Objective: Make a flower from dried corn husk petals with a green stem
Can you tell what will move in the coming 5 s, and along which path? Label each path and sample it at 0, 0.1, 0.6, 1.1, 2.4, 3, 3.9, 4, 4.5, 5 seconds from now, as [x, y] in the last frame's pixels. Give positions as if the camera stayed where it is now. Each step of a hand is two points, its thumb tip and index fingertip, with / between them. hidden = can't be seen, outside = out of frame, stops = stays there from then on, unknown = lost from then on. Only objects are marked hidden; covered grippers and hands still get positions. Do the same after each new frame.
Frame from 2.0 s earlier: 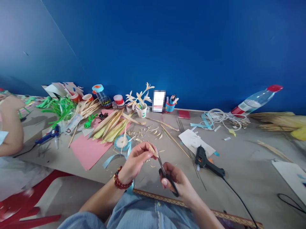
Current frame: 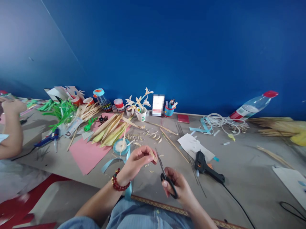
black-handled scissors: [164, 175] [166, 175] [170, 167] [164, 176] [164, 177] [170, 171] [170, 172] [169, 171] [169, 171] [167, 170]
small corn husk petal: [153, 156] [155, 160] [159, 164] [155, 165] [157, 165] [156, 162] [153, 160] [154, 160] [157, 160] [159, 160]
left hand: [154, 157]/[153, 161] [155, 158]/[154, 162] [161, 167]/[157, 169] [156, 164]/[154, 166] [157, 165]/[154, 167] [156, 162]/[154, 165] [152, 158]/[150, 160] [154, 159]/[152, 162] [156, 160]/[154, 161] [158, 160]/[156, 161]
right hand: [162, 182]/[167, 182] [164, 184]/[168, 183] [156, 173]/[164, 165] [163, 182]/[165, 182] [163, 184]/[166, 183] [166, 178]/[171, 178] [173, 176]/[175, 170] [173, 174]/[176, 169] [173, 175]/[175, 169] [165, 168]/[164, 165]

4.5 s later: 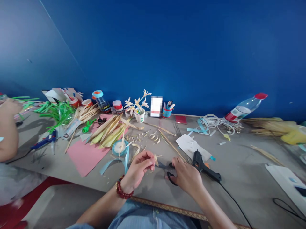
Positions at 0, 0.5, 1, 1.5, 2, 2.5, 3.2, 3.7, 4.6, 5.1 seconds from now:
small corn husk petal: [156, 160] [158, 159] [160, 169] [161, 177] [161, 157] [158, 150] [163, 156] [160, 163] [160, 158] [158, 139]
long wooden stick: [173, 146] [173, 146] [173, 146] [173, 146] [170, 143] [179, 151] [158, 155] [161, 161] [173, 158] [179, 159]
left hand: [155, 160]/[152, 161] [157, 160]/[154, 160] [158, 167]/[156, 169] [152, 175]/[156, 178] [155, 158]/[154, 162] [153, 151]/[153, 155] [157, 159]/[159, 163] [156, 163]/[159, 165] [153, 159]/[154, 161] [158, 143]/[159, 146]
right hand: [172, 175]/[174, 169] [163, 167]/[163, 164] [164, 169]/[167, 172] [168, 180]/[168, 179] [177, 148]/[173, 144] [181, 152]/[177, 148] [161, 159]/[162, 170] [163, 161]/[167, 178] [166, 162]/[165, 161] [172, 162]/[172, 166]

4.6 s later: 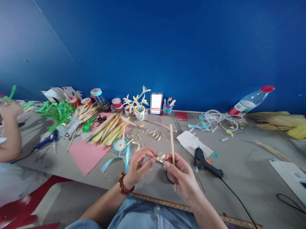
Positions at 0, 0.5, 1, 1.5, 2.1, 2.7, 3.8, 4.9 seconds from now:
black-handled scissors: [167, 172] [167, 172] [167, 172] [167, 172] [167, 172] [167, 172] [168, 170] [163, 161]
small corn husk petal: [161, 156] [158, 137] hidden hidden hidden hidden hidden hidden
long wooden stick: [173, 156] [180, 157] [182, 156] [173, 154] [180, 150] [175, 154] stops
curved corn husk strip: [139, 146] [139, 146] [139, 147] [139, 148] [148, 152] [159, 158] [151, 149] [156, 159]
left hand: [153, 157]/[154, 160] [159, 141]/[159, 144] [156, 142]/[158, 145] [133, 141]/[134, 141] [143, 145]/[146, 147] [154, 160]/[157, 154] [148, 155]/[149, 157] [155, 162]/[157, 164]
right hand: [166, 160]/[165, 159] [173, 159]/[173, 164] [175, 159]/[175, 165] [179, 162]/[175, 155] [185, 156]/[179, 151] [158, 163]/[162, 165] [176, 175]/[174, 172] [161, 167]/[165, 161]

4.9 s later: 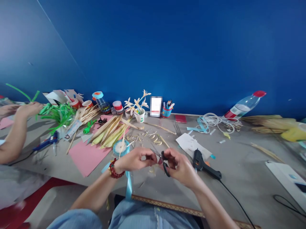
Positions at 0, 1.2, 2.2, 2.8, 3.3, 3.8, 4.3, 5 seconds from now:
black-handled scissors: [163, 161] [166, 174] [164, 173] [165, 174] [163, 173] [162, 169] [162, 171] [163, 171]
curved corn husk strip: [157, 158] [153, 148] [155, 149] [155, 151] [153, 151] [150, 154] [154, 152] [156, 155]
left hand: [156, 162]/[157, 165] [153, 153]/[155, 158] [156, 155]/[156, 161] [154, 157]/[156, 162] [153, 157]/[154, 162] [150, 154]/[149, 160] [153, 153]/[154, 157] [153, 153]/[155, 157]
right hand: [162, 168]/[165, 161] [167, 182]/[170, 183] [164, 176]/[166, 180] [164, 179]/[167, 181] [162, 175]/[166, 179] [160, 171]/[166, 177] [162, 177]/[164, 179] [160, 176]/[164, 179]

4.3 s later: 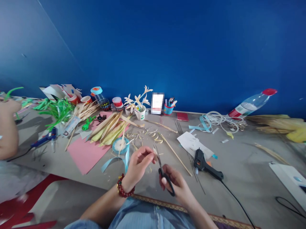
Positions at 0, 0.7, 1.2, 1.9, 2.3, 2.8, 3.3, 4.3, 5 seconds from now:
right hand: [163, 178]/[164, 180] [161, 177]/[165, 179] [160, 176]/[165, 180] [163, 172]/[166, 174] [162, 177]/[164, 178] [164, 184]/[164, 183] [162, 183]/[160, 183] [162, 184]/[163, 185] [160, 183]/[164, 185]

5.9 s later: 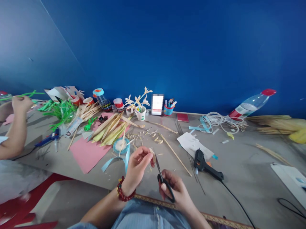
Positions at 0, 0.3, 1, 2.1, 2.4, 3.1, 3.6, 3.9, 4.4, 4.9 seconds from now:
black-handled scissors: [162, 178] [163, 178] [162, 176] [172, 159] [177, 161] [165, 176] [164, 175] [165, 175] [164, 175] [167, 176]
curved corn husk strip: [152, 152] [152, 153] [153, 154] [159, 162] [157, 160] [152, 153] [152, 153] [152, 153] [151, 153] [155, 158]
left hand: [151, 153]/[151, 158] [154, 154]/[152, 160] [154, 155]/[153, 161] [157, 159]/[155, 163] [158, 163]/[158, 165] [155, 156]/[154, 158] [155, 156]/[153, 159] [154, 156]/[152, 159] [155, 156]/[151, 159] [156, 161]/[157, 165]
right hand: [162, 184]/[164, 184] [163, 184]/[164, 184] [160, 181]/[165, 183] [162, 169]/[168, 161] [163, 165]/[168, 160] [164, 184]/[166, 182] [163, 183]/[167, 182] [163, 184]/[168, 183] [162, 182]/[168, 183] [166, 185]/[170, 183]

